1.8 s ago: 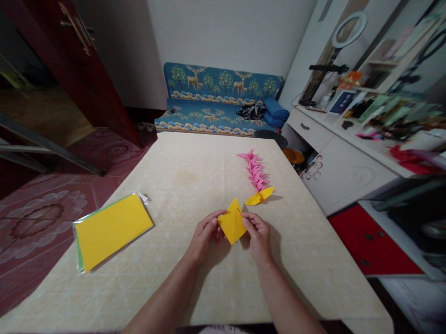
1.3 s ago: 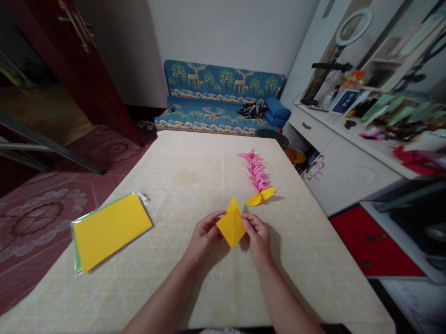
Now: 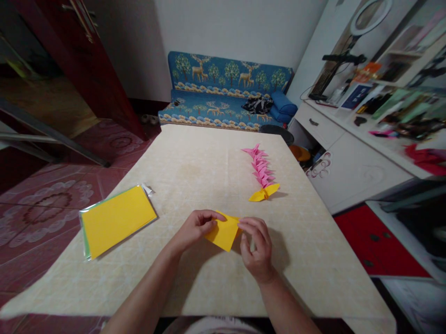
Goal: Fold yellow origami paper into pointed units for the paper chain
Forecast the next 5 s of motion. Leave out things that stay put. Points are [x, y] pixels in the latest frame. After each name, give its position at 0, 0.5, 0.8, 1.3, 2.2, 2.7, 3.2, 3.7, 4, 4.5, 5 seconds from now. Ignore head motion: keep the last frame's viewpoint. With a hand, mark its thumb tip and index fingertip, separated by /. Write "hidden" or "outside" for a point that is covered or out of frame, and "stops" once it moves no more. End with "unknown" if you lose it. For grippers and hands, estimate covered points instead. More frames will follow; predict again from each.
folded yellow origami paper: [224, 232] [219, 230] [221, 230] [216, 236] [217, 236] [218, 236] [218, 236] [219, 240] [222, 244] [224, 255] [220, 256]
left hand: [219, 223]/[225, 220] [208, 226]/[220, 215] [216, 256]/[220, 232] [209, 250]/[216, 245] [209, 242]/[213, 240] [210, 239]/[212, 239] [207, 243]/[213, 242] [203, 237]/[209, 242] [214, 233]/[208, 246] [208, 279]/[223, 261] [200, 289]/[217, 275]
right hand: [246, 237]/[239, 226] [241, 242]/[228, 234] [239, 235]/[232, 221] [234, 248]/[226, 239] [230, 246]/[229, 247] [230, 245]/[229, 248] [232, 244]/[231, 242] [241, 233]/[233, 222] [241, 233]/[223, 230] [240, 264]/[231, 261] [232, 259]/[228, 262]

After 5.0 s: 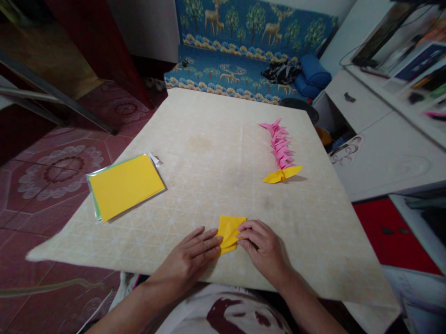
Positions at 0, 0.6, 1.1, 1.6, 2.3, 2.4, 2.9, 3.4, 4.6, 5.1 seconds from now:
left hand: [208, 260]/[226, 250] [211, 258]/[228, 244] [209, 260]/[222, 250] [211, 262]/[226, 245] [216, 260]/[229, 246] [217, 259]/[230, 247] [219, 256]/[230, 246] [224, 255]/[235, 246] stops
right hand: [242, 238]/[238, 239] [242, 234]/[240, 236] [241, 231]/[242, 235] [240, 232]/[242, 236] [242, 231]/[244, 237] [244, 230]/[244, 236] [243, 228]/[243, 233] [244, 226]/[246, 229] [248, 231]/[247, 216] [249, 230]/[246, 228]

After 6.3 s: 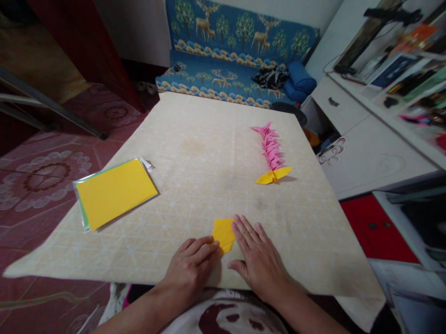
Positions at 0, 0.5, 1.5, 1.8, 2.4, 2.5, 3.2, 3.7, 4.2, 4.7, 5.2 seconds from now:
left hand: [212, 263]/[225, 253] [209, 260]/[215, 252] [225, 218]/[221, 208] [229, 225]/[232, 222] [224, 251]/[231, 241] [222, 248]/[229, 242] [220, 238]/[220, 243] [220, 237]/[219, 243] [219, 238]/[219, 243] [215, 238]/[221, 242] [213, 237]/[220, 242]
right hand: [229, 261]/[232, 225] [232, 232]/[228, 214] [241, 240]/[248, 252] [241, 231]/[232, 232] [244, 236]/[234, 230] [243, 236]/[235, 230] [244, 232]/[238, 229] [243, 229]/[238, 232] [242, 231]/[237, 234] [238, 231]/[236, 233] [238, 231]/[237, 233]

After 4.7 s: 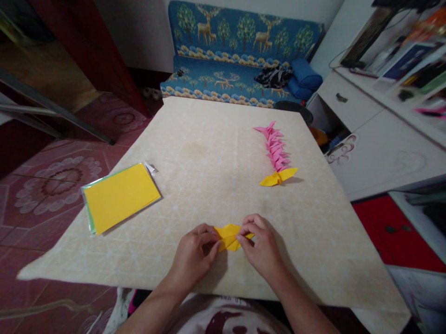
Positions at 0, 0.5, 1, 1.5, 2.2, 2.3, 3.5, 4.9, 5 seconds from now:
folded yellow origami paper: [229, 238] [227, 237] [228, 237] [229, 238] [237, 235] [228, 235] [233, 189] [236, 180] [236, 180]
left hand: [218, 242]/[225, 247] [216, 242]/[223, 247] [214, 242]/[217, 244] [218, 249]/[229, 240] [222, 260]/[226, 251] [220, 257]/[228, 244] [230, 200]/[232, 197] [233, 176]/[233, 186] [231, 172]/[230, 186]
right hand: [242, 235]/[240, 238] [242, 235]/[241, 238] [241, 235]/[241, 238] [244, 235]/[242, 235] [209, 289]/[214, 234] [219, 283]/[224, 233] [235, 195]/[233, 199] [239, 193]/[239, 198] [240, 192]/[239, 198]

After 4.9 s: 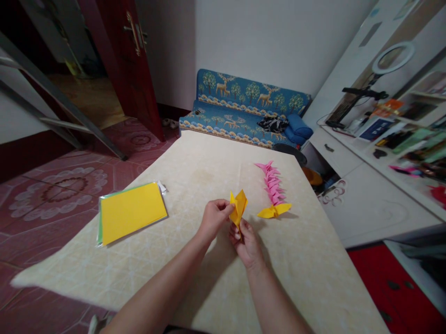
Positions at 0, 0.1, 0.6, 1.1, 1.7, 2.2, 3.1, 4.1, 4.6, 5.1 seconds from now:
folded yellow origami paper: [238, 208] [237, 207] [238, 208] [229, 211] [225, 217] [223, 221] [229, 215] [231, 219] [225, 225] [227, 227]
left hand: [235, 204]/[235, 212] [234, 200]/[232, 213] [238, 215]/[238, 221] [234, 216]/[233, 220] [229, 212]/[227, 213] [220, 204]/[221, 216] [235, 217]/[234, 218] [236, 217]/[235, 222] [232, 211]/[231, 217] [227, 214]/[224, 223]
right hand: [240, 220]/[238, 225] [240, 220]/[238, 225] [240, 219]/[237, 223] [231, 221]/[233, 230] [227, 226]/[230, 231] [223, 230]/[226, 235] [243, 217]/[239, 215] [242, 210]/[240, 206] [235, 215]/[232, 210] [238, 219]/[231, 215]

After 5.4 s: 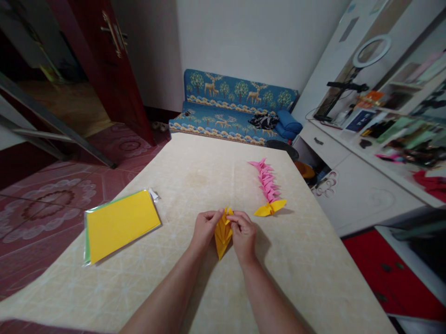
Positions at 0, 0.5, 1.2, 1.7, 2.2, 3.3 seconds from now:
folded yellow origami paper: [223, 232] [223, 230] [224, 233] [224, 233] [230, 229] [227, 218]
left hand: [224, 212]/[221, 226] [223, 212]/[225, 216] [231, 219]/[227, 224] [224, 212]/[225, 223] [230, 216]/[230, 222] [219, 209]/[218, 216]
right hand: [234, 222]/[227, 219] [231, 221]/[230, 223] [232, 219]/[231, 224] [229, 220]/[230, 224] [234, 218]/[234, 222] [234, 221]/[236, 229]

